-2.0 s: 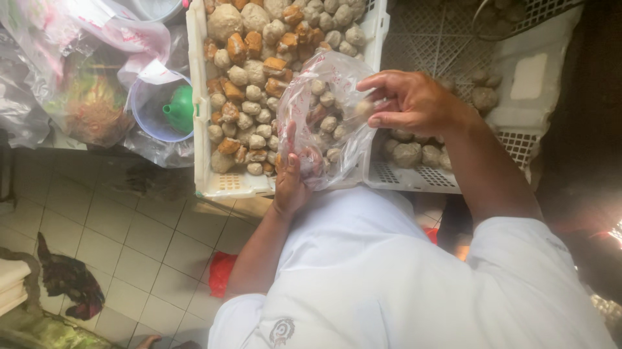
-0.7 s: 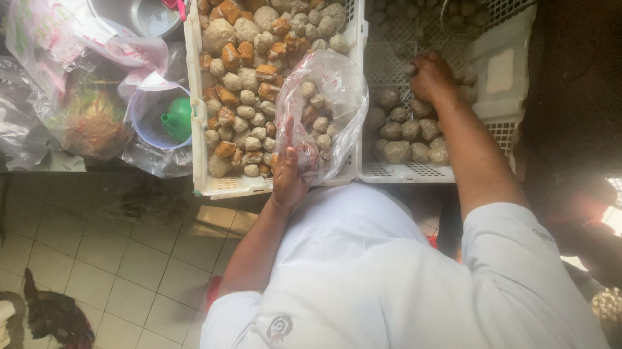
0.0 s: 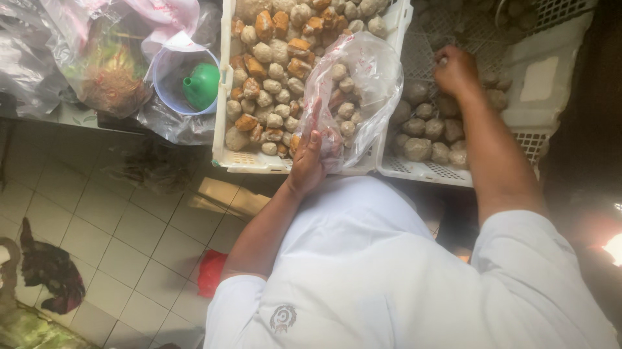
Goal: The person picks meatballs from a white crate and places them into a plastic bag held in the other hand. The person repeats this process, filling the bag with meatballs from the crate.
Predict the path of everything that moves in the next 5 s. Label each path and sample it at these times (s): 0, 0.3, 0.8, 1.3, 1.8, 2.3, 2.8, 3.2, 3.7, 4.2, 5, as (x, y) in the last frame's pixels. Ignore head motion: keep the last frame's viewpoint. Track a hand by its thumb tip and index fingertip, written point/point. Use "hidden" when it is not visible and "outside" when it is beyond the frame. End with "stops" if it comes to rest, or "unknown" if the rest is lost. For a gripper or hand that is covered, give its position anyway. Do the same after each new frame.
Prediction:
small grey meatball: (442, 61) (376, 105) hidden hidden hidden hidden hidden hidden hidden hidden hidden
right hand: (434, 64)/(436, 54) (397, 111)/(385, 88) (434, 52)/(435, 45) (432, 21)/(439, 11) (463, 45)/(449, 48) (420, 31)/(419, 13) (407, 86)/(400, 70) (419, 22)/outside (440, 63)/(442, 50) (425, 23)/outside (436, 47)/(446, 32)

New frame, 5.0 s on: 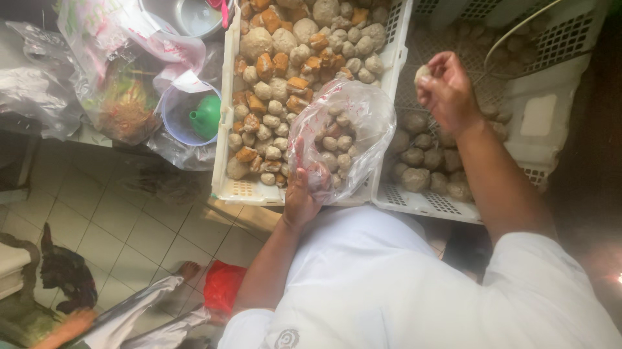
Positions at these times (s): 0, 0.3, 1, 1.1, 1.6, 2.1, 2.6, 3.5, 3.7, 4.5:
small grey meatball: hidden hidden (421, 104) (384, 131) hidden hidden hidden hidden hidden hidden
small grey meatball: hidden hidden hidden hidden hidden hidden hidden (471, 58) (402, 110) hidden
right hand: (424, 81)/(434, 67) (404, 48)/(409, 50) (411, 109)/(418, 97) (388, 141)/(389, 125) (431, 51)/(436, 39) (425, 72)/(421, 67) (369, 115)/(367, 110) (461, 53)/(465, 45) (406, 127)/(399, 101) (440, 78)/(441, 67)

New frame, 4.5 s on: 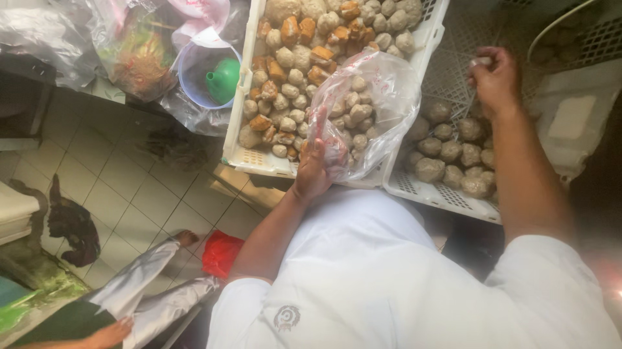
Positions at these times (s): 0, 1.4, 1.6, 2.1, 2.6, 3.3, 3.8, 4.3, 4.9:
right hand: (473, 62)/(476, 50) (444, 56)/(437, 50) (450, 25)/(458, 8) (463, 35)/(470, 23) (461, 30)/(467, 16) (448, 44)/(460, 32) (466, 19)/(470, 13) (441, 80)/(445, 55) (539, 44)/(556, 24)

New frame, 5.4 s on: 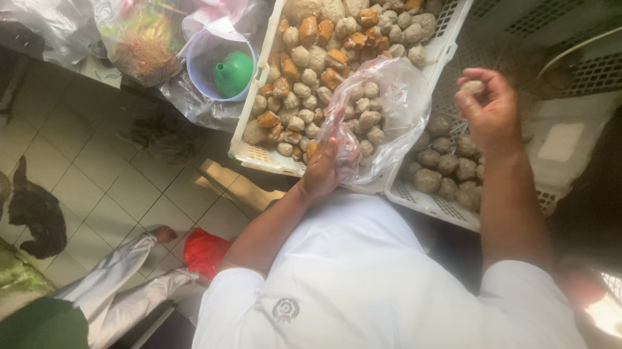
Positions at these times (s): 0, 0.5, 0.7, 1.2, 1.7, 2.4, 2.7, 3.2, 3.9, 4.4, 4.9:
clear plastic bag with red print: (375, 118) (365, 112) (359, 90) (288, 148) (291, 149) (324, 158) (330, 154) (324, 155) (322, 160) (333, 154) (332, 150)
left hand: (333, 137)/(343, 108) (314, 104)/(337, 87) (265, 61)/(299, 37) (231, 126)/(258, 109) (224, 134)/(254, 113) (281, 180)/(304, 184) (309, 165)/(326, 170) (302, 160)/(329, 149) (293, 162)/(323, 157) (296, 157)/(323, 146) (305, 155)/(326, 157)
right hand: (458, 95)/(464, 76) (410, 102)/(415, 89) (456, 84)/(445, 87) (367, 178)/(367, 159) (365, 156)/(371, 146) (345, 195)/(347, 154) (367, 188)/(356, 166) (398, 85)/(408, 73) (391, 83)/(402, 72) (382, 46)/(381, 37) (375, 2)/outside

